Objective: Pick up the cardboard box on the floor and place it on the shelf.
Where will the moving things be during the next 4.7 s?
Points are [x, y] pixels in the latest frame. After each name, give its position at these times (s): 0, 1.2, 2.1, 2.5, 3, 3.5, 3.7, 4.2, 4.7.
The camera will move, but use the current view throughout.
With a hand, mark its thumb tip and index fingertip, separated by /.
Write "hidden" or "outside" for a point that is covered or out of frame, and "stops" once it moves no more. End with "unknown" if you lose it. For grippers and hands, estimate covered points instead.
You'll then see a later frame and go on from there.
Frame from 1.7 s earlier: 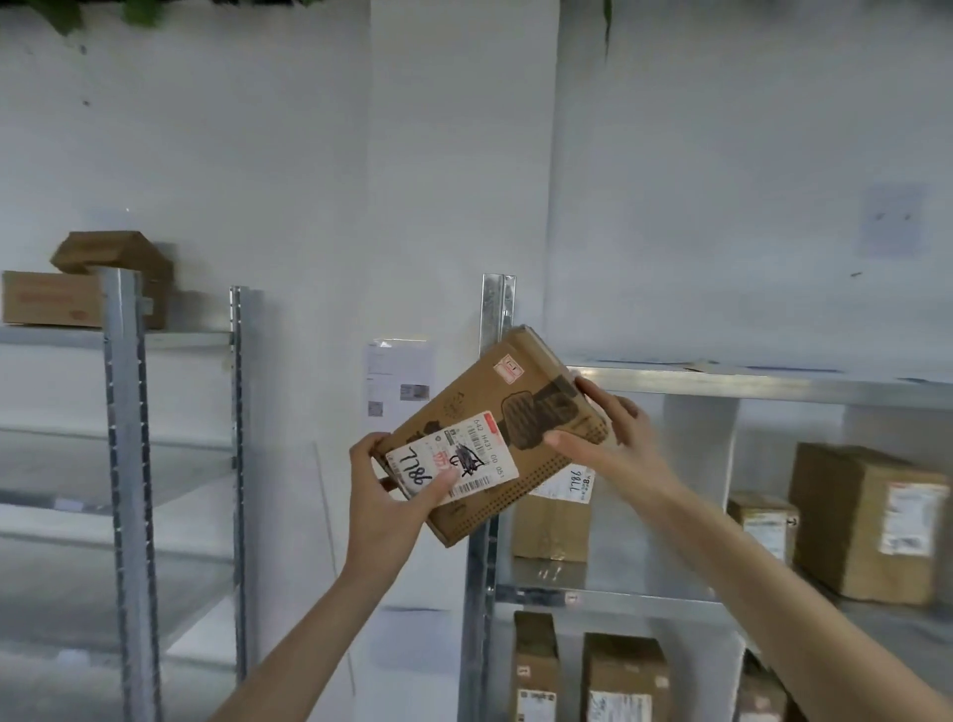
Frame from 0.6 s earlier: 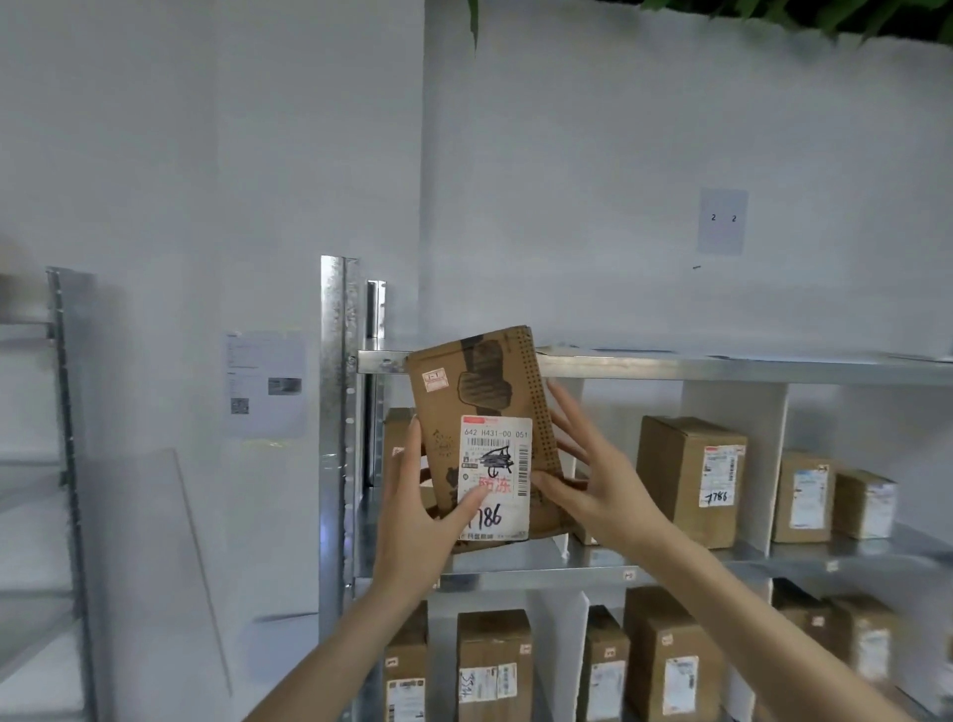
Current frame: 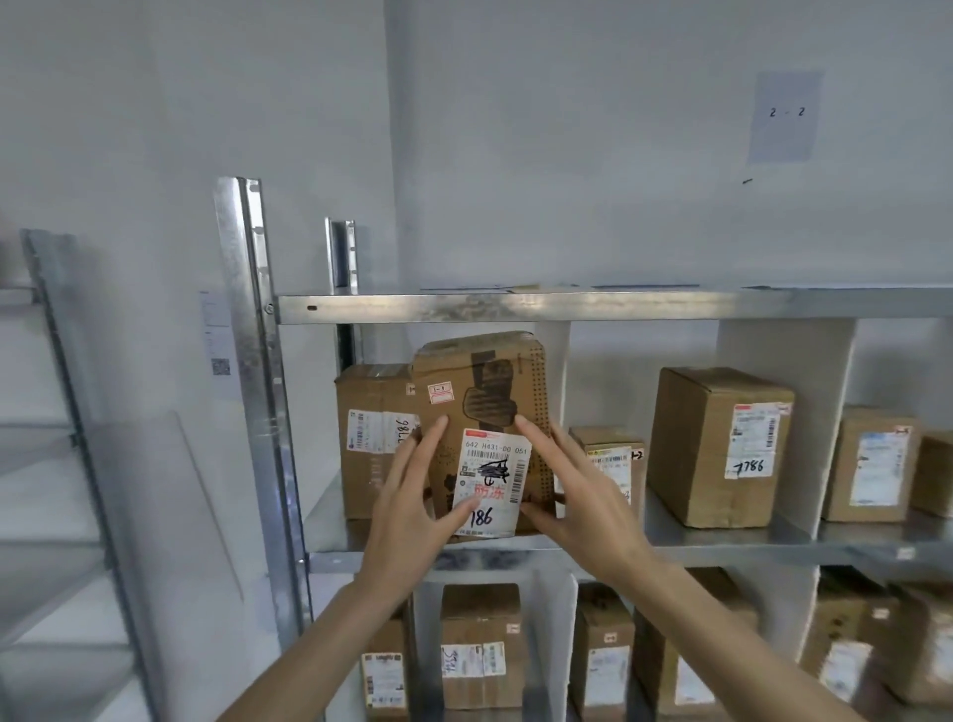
cardboard box with black printed graphic: [481, 436] [496, 482] [497, 469] [496, 465] [498, 461] [510, 448] stops
left hand: [485, 497]/[442, 414] [486, 532]/[460, 471] [479, 533]/[468, 467] [477, 513]/[463, 459] [474, 519]/[456, 462] [368, 509]/[344, 459] [233, 518]/[216, 474] outside outside
right hand: [520, 509]/[526, 414] [514, 547]/[521, 477] [512, 523]/[513, 466] [513, 517]/[510, 462] [515, 530]/[513, 466] [399, 515]/[407, 458] [256, 526]/[280, 464] outside outside

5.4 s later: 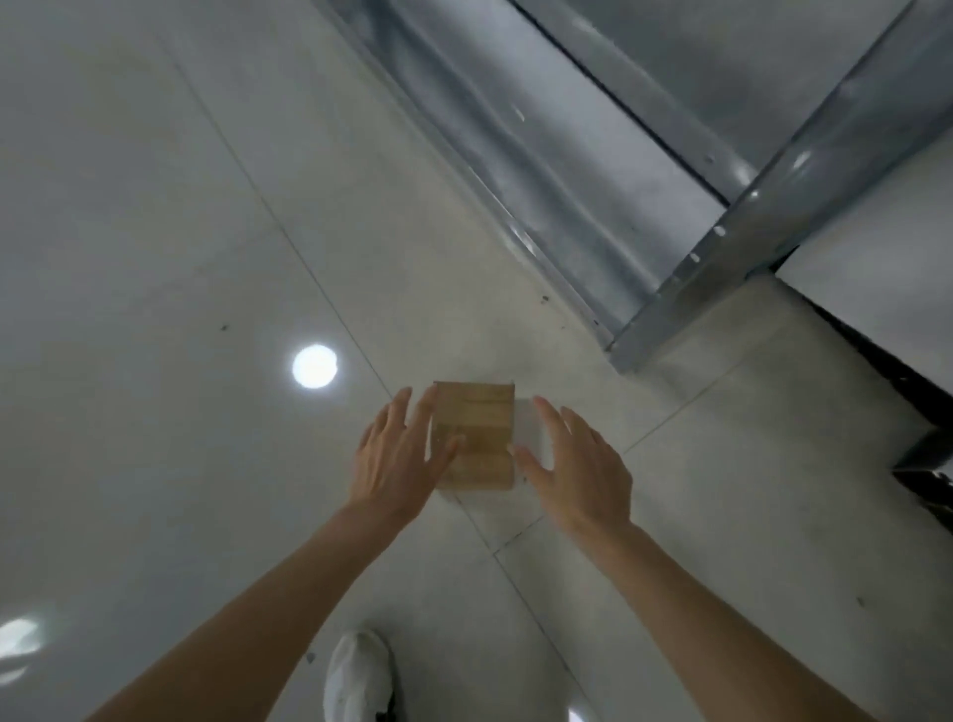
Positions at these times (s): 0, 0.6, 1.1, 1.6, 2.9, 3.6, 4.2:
small taped cardboard box with 2-4 sticker: [474, 435] [481, 433] [519, 223] hidden hidden hidden hidden
left hand: [459, 433]/[427, 381] [467, 452]/[440, 387] [478, 236]/[434, 222] unknown
right hand: [514, 439]/[542, 391] [479, 445]/[523, 385] [557, 241]/[604, 182] unknown

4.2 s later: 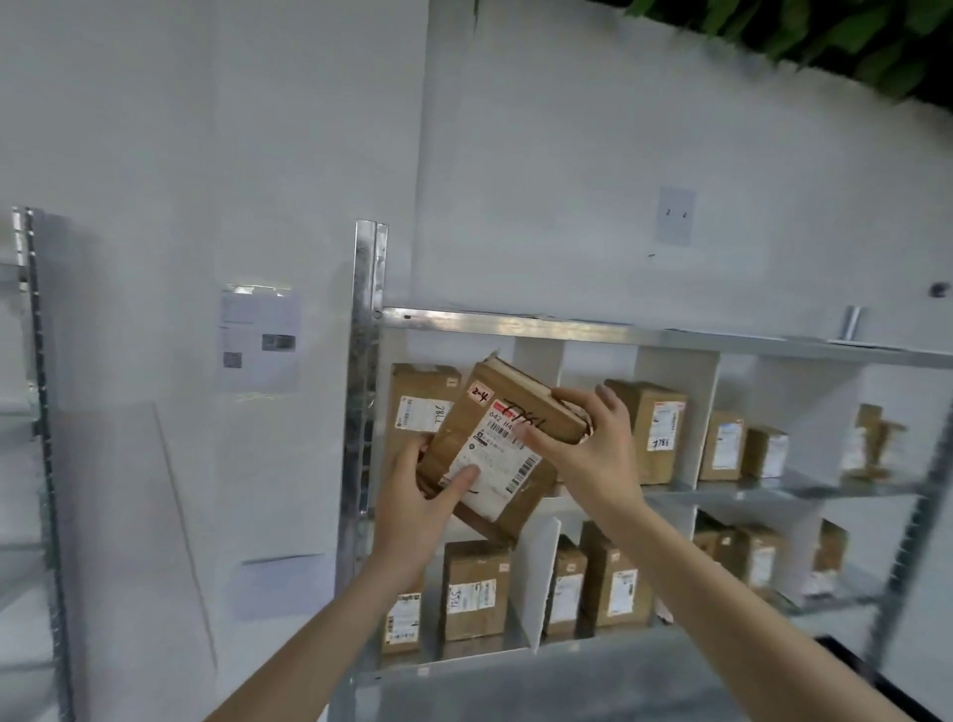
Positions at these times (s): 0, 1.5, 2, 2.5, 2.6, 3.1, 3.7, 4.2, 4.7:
small taped cardboard box with 2-4 sticker: [499, 448] [714, 414] [797, 428] [950, 450] outside outside outside outside [924, 566]
left hand: [472, 468]/[448, 440] [704, 431]/[689, 387] [785, 450]/[773, 397] [933, 471]/[923, 419] outside/[951, 427] outside outside outside/[944, 549] [920, 603]/[912, 565]
right hand: [517, 436]/[551, 394] [734, 438]/[741, 392] [813, 461]/[822, 405] outside outside outside outside outside [936, 603]/[928, 567]

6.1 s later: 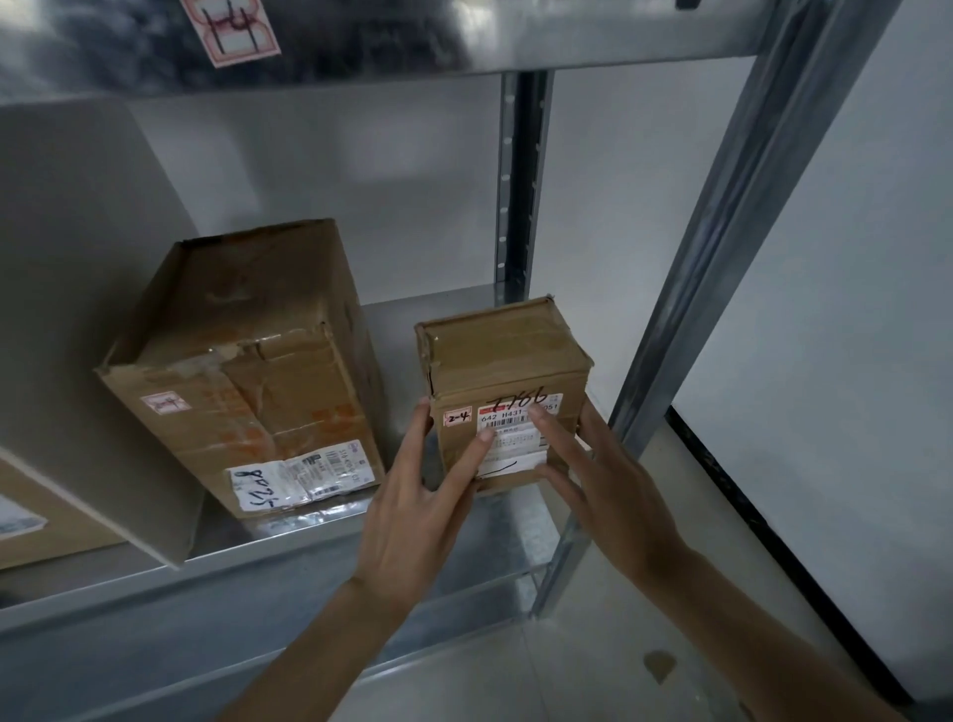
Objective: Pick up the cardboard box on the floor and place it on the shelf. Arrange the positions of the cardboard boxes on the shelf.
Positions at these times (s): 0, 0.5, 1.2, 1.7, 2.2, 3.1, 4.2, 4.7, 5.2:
small taped cardboard box with 2-4 sticker: [503, 393] [493, 367] [492, 361] [487, 386] [487, 386] [487, 386] hidden hidden hidden
left hand: [469, 484]/[484, 425] [459, 458]/[476, 389] [462, 464]/[472, 396] [481, 477]/[465, 398] [389, 513]/[312, 352] unknown
right hand: [535, 475]/[532, 402] [522, 440]/[514, 372] [524, 439]/[523, 370] [537, 467]/[550, 389] [440, 556]/[494, 337] unknown

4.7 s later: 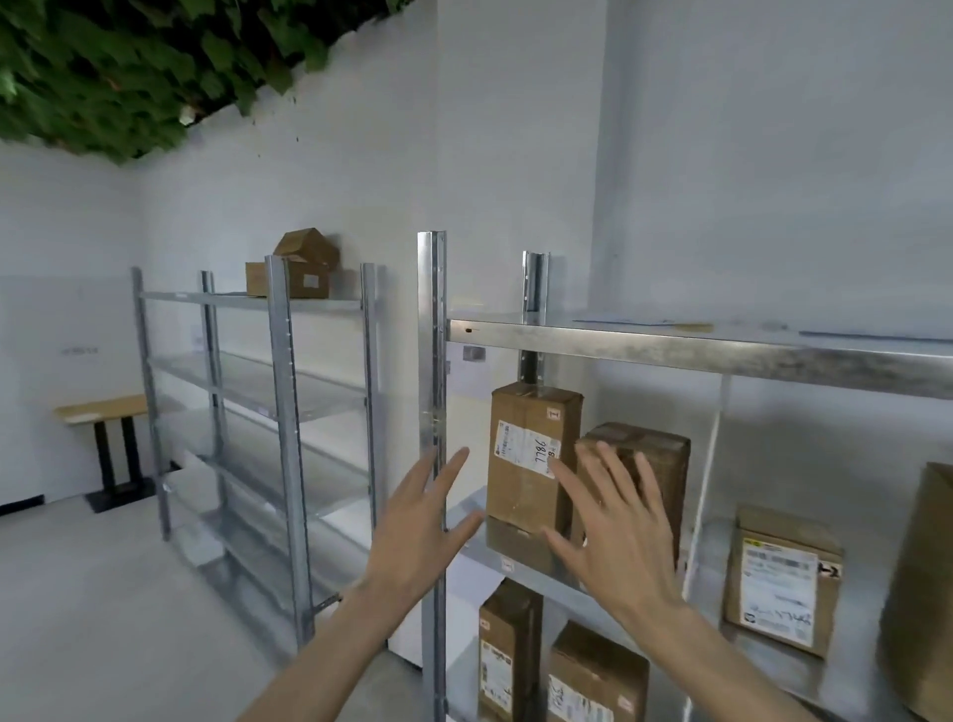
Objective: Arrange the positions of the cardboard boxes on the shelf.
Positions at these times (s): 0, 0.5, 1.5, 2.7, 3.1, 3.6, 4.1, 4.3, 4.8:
cardboard box with black printed graphic: [640, 476] [640, 476] [640, 476] [640, 476] [640, 476] [619, 487] stops
left hand: [486, 510]/[463, 445] [500, 480]/[486, 432] [514, 510]/[507, 447] [540, 520]/[534, 459] [587, 556]/[591, 481] [589, 558]/[601, 485] [587, 554]/[601, 485] [587, 553]/[599, 484] [592, 547]/[591, 484]
right hand: [540, 525]/[558, 469] [506, 495]/[535, 454] [538, 552]/[545, 472] [567, 541]/[577, 479] [626, 587]/[635, 497] [624, 569]/[637, 500] [636, 577]/[641, 494] [639, 582]/[642, 494] [632, 557]/[639, 499]

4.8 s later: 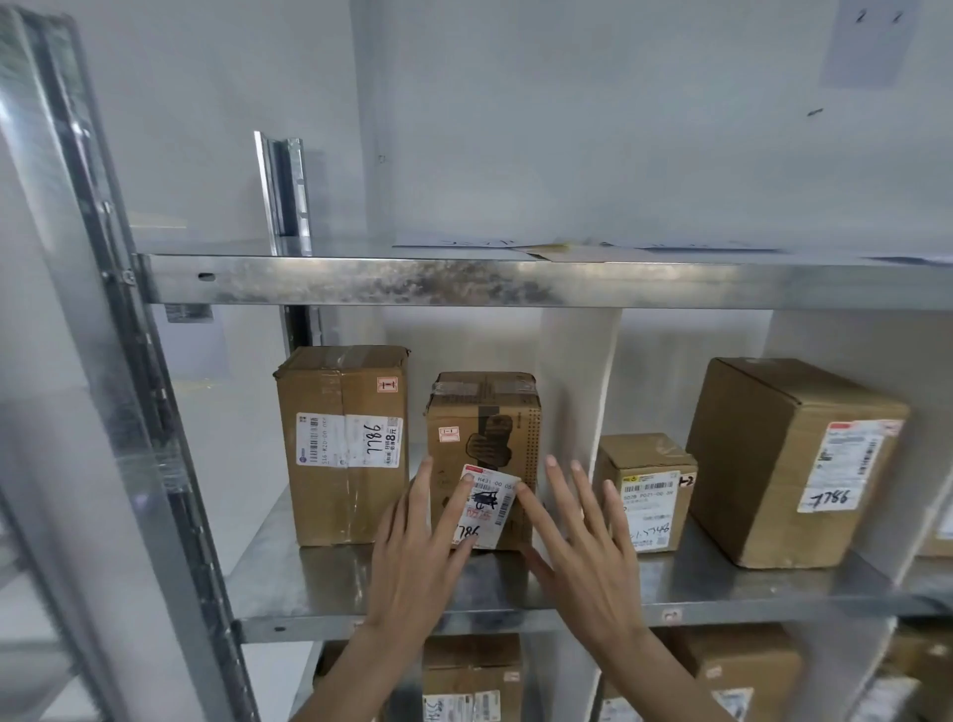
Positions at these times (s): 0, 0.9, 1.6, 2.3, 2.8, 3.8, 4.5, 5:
large cardboard box with red-topped 7786 label: [794, 462] [794, 462] [794, 462] [794, 462] [794, 462] [789, 451] [834, 456] [834, 456]
left hand: [474, 551]/[460, 473] [672, 597]/[660, 507] [651, 535]/[658, 478] [649, 535]/[654, 473] [774, 574]/[749, 492] [786, 548]/[780, 456] [818, 546]/[812, 463] outside
right hand: [526, 543]/[527, 476] [687, 598]/[708, 507] [675, 569]/[667, 480] [677, 575]/[677, 480] [807, 590]/[831, 501] [814, 555]/[829, 467] [876, 553]/[879, 488] outside

